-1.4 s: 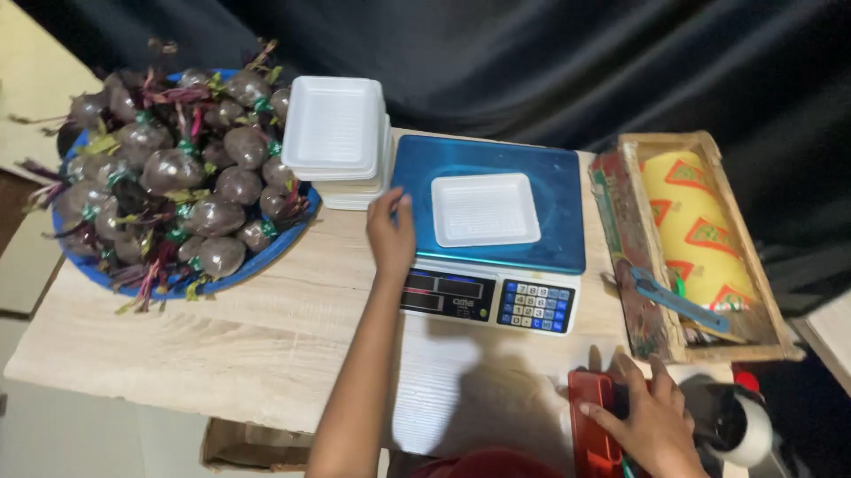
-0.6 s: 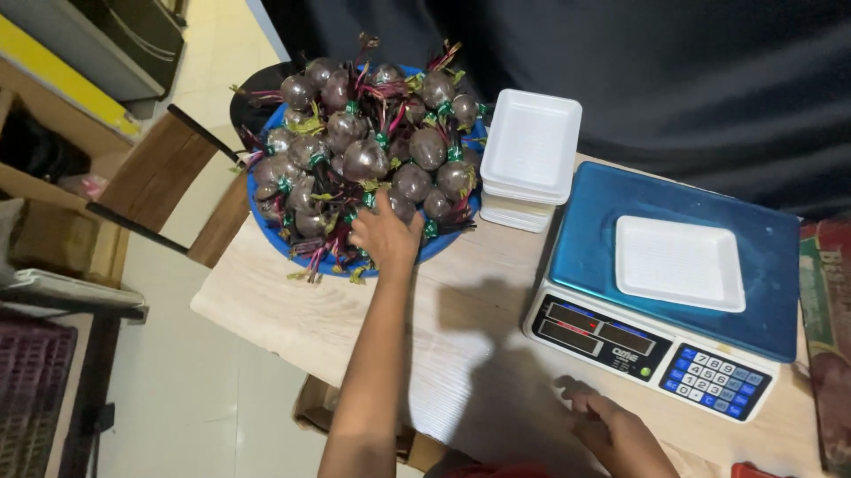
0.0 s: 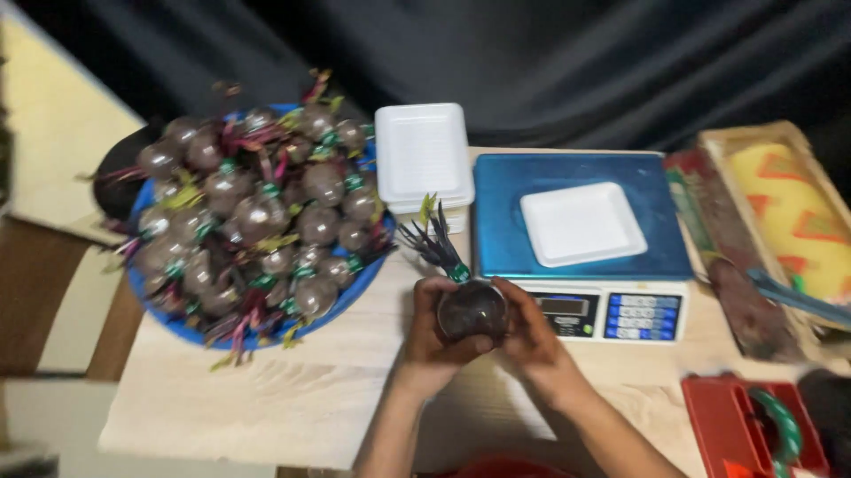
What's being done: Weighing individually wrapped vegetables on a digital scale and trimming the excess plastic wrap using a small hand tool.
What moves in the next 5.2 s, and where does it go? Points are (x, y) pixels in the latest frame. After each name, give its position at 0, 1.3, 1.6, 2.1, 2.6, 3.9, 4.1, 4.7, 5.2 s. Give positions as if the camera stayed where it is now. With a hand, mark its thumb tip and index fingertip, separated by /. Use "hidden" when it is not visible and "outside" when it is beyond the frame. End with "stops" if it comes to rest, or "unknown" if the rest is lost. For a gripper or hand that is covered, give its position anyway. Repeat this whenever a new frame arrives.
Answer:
wrapped beet with dark stems and yellow-green leaves: (472, 311) (553, 228) stops
small wrapped beet with short dark stems: (314, 296) (314, 296) (314, 296) (314, 296) (315, 292) (612, 231) (599, 232) (620, 227) (618, 227)
left hand: (490, 344)/(454, 293) (447, 297)/(452, 313) (471, 398)/(472, 429) (489, 374)/(479, 403) (349, 302)/(303, 283) (576, 248)/(561, 196) (564, 251)/(552, 202) (529, 238)/(503, 201) (463, 242)/(441, 216)
right hand: (495, 344)/(495, 284) (615, 391)/(599, 379) (596, 405)/(577, 395) (563, 437)/(549, 426) (531, 433)/(517, 427) (603, 230)/(626, 215) (588, 228)/(610, 218) (639, 217)/(647, 209) (685, 222)/(683, 216)

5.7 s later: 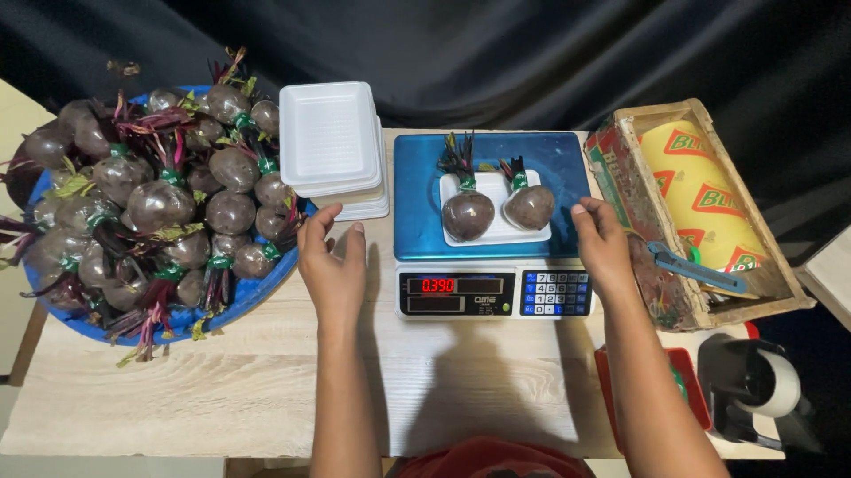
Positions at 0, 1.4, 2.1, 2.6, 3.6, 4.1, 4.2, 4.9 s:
wrapped beet with dark stems and yellow-green leaves: (468, 214) (468, 214) (460, 216) (433, 230) (535, 345) (524, 327) (509, 331) (359, 368)
large wrapped beet with pink stems: (161, 207) (161, 207) (150, 206) (160, 199) (477, 202) (464, 211) stops
left hand: (356, 230)/(338, 208) (331, 246)/(329, 236) (201, 210)/(150, 193) (197, 213)/(128, 186) (501, 219)/(457, 191) (451, 224)/(420, 187) (414, 248)/(394, 216) (379, 381)/(360, 348)
right hand: (580, 206)/(584, 201) (692, 245)/(711, 227) (470, 224)/(493, 180) (413, 252)/(455, 199) (513, 361)/(554, 325) (508, 345)/(542, 303) (493, 354)/(526, 306) (410, 374)/(420, 321)

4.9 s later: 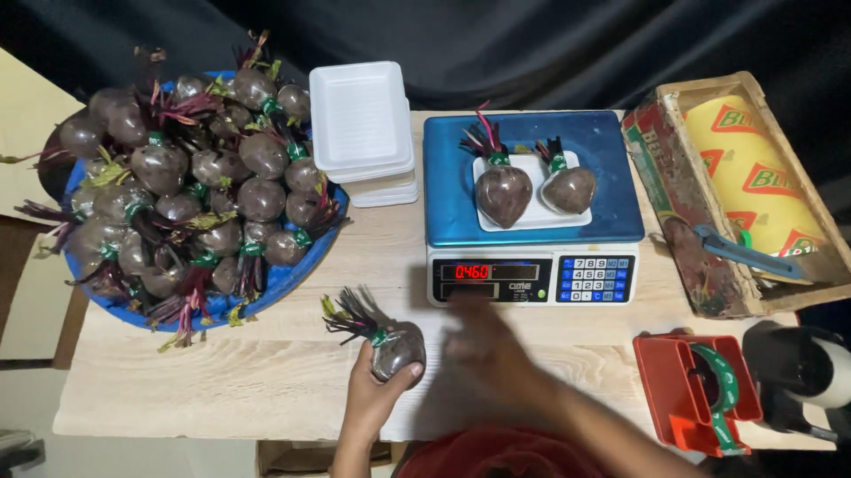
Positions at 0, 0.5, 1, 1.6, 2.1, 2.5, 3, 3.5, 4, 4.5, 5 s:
wrapped beet with dark stems and yellow-green leaves: (398, 352) (463, 277) (578, 181) (564, 179) stops
small wrapped beet with short dark stems: (569, 190) (571, 186) (714, 218) (612, 195) (614, 192) (618, 198) (631, 267) (477, 365) (388, 353) (307, 317) (262, 270)
large wrapped beet with pink stems: (503, 194) (503, 194) (503, 194) (524, 181) (516, 187) (514, 186) (507, 194) stops
left hand: (418, 365)/(397, 332) (489, 312)/(445, 250) (601, 202)/(560, 171) (543, 187)/(518, 148) (536, 206)/(487, 176) (530, 202)/(481, 174) (402, 260)/(387, 253) (463, 380)/(459, 350) (407, 364)/(384, 327) (332, 319)/(286, 297) (288, 274)/(242, 257)
right hand: (450, 358)/(458, 305) (552, 207)/(582, 161) (699, 226)/(747, 204) (613, 196)/(620, 173) (621, 188)/(624, 173) (624, 194)/(631, 179) (639, 270)/(649, 247) (461, 391)/(474, 335) (437, 392)/(427, 354) (453, 386)/(445, 358) (466, 392)/(449, 368)

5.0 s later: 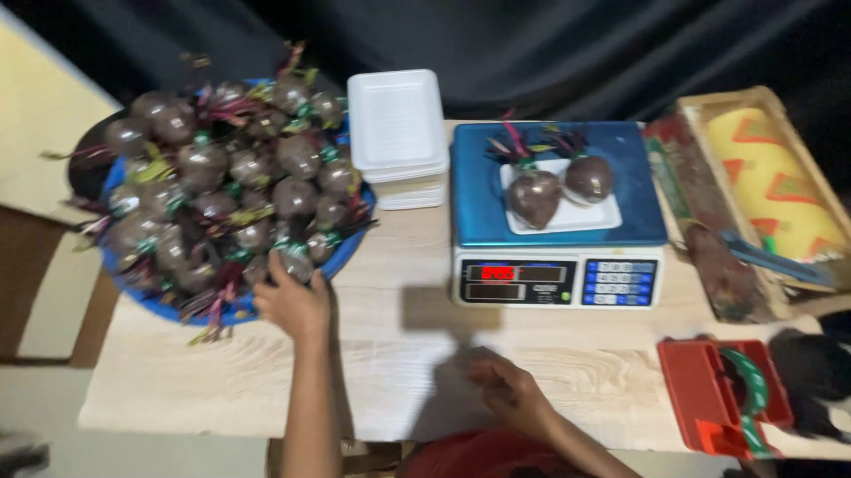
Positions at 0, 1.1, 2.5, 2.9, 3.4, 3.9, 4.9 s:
wrapped beet with dark stems and yellow-green leaves: (588, 179) (593, 175) (744, 246) (679, 241) (677, 252) (681, 248) (653, 200)
blue utility knife: (777, 263) (730, 242) hidden hidden hidden (822, 262) (822, 262)
left hand: (315, 272)/(272, 254) (621, 194)/(590, 152) (769, 262)/(736, 212) (702, 241)/(676, 208) (697, 244)/(670, 221) (733, 214)/(693, 188) (654, 154)/(646, 144)
right hand: (490, 392)/(473, 368) (732, 266)/(737, 234) (778, 278)/(792, 219) (766, 268)/(797, 229) (777, 289)/(798, 248) (709, 218)/(682, 216) (683, 144)/(681, 142)

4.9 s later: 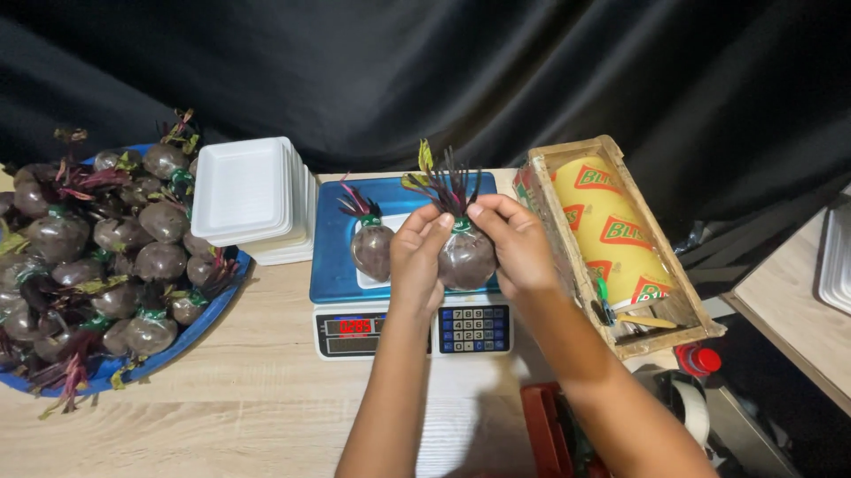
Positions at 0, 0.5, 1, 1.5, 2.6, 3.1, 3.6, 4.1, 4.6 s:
wrapped beet with dark stems and yellow-green leaves: (465, 258) (472, 271) (446, 275) (470, 294) (469, 301) (438, 315) (381, 326) (348, 336) (360, 336)
blue utility knife: (605, 313) (605, 313) hidden hidden (627, 312) (575, 287) (485, 313) (389, 342) (606, 317)
left hand: (449, 218)/(447, 207) (489, 252)/(462, 233) (422, 241)/(450, 246) (456, 254)/(464, 253) (453, 267)/(472, 257) (417, 278)/(446, 268) (362, 289)/(393, 283) (330, 299)/(361, 290) (346, 299)/(375, 295)
right hand: (474, 207)/(474, 206) (498, 219)/(500, 224) (585, 251)/(585, 242) (600, 289)/(600, 278) (612, 316)/(605, 312) (584, 316)/(565, 290) (476, 353)/(477, 344) (423, 370)/(413, 322) (627, 352)/(623, 319)

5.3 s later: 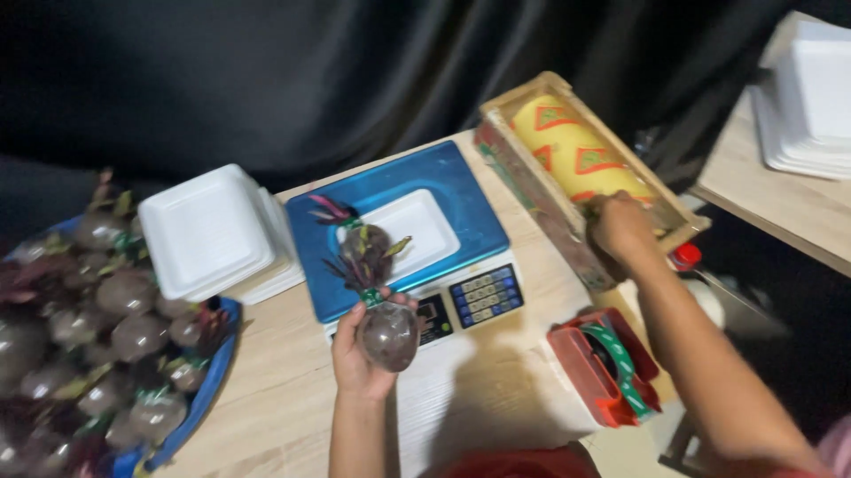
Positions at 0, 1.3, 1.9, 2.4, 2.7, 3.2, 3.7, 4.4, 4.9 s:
wrapped beet with dark stems and yellow-green leaves: (388, 335) (360, 368) (374, 367) (380, 362) (372, 354) (359, 359) (361, 357) (372, 380) (385, 389)
green and clear utility knife: (592, 212) (437, 298) (431, 368) (438, 405) (432, 424) (437, 417) (442, 415) (429, 389) (389, 349)
left hand: (361, 306)/(384, 295) (332, 337)/(350, 321) (360, 334)/(369, 320) (367, 324)/(372, 319) (364, 325)/(354, 313) (359, 333)/(347, 330) (361, 331)/(350, 325) (361, 337)/(358, 333) (385, 342)/(377, 339)
right hand: (601, 225)/(585, 204) (470, 319)/(451, 301) (452, 347)/(423, 305) (428, 346)/(390, 319) (410, 357)/(374, 322) (403, 336)/(369, 313) (398, 335)/(362, 312) (403, 362)/(369, 326) (393, 356)/(372, 330)

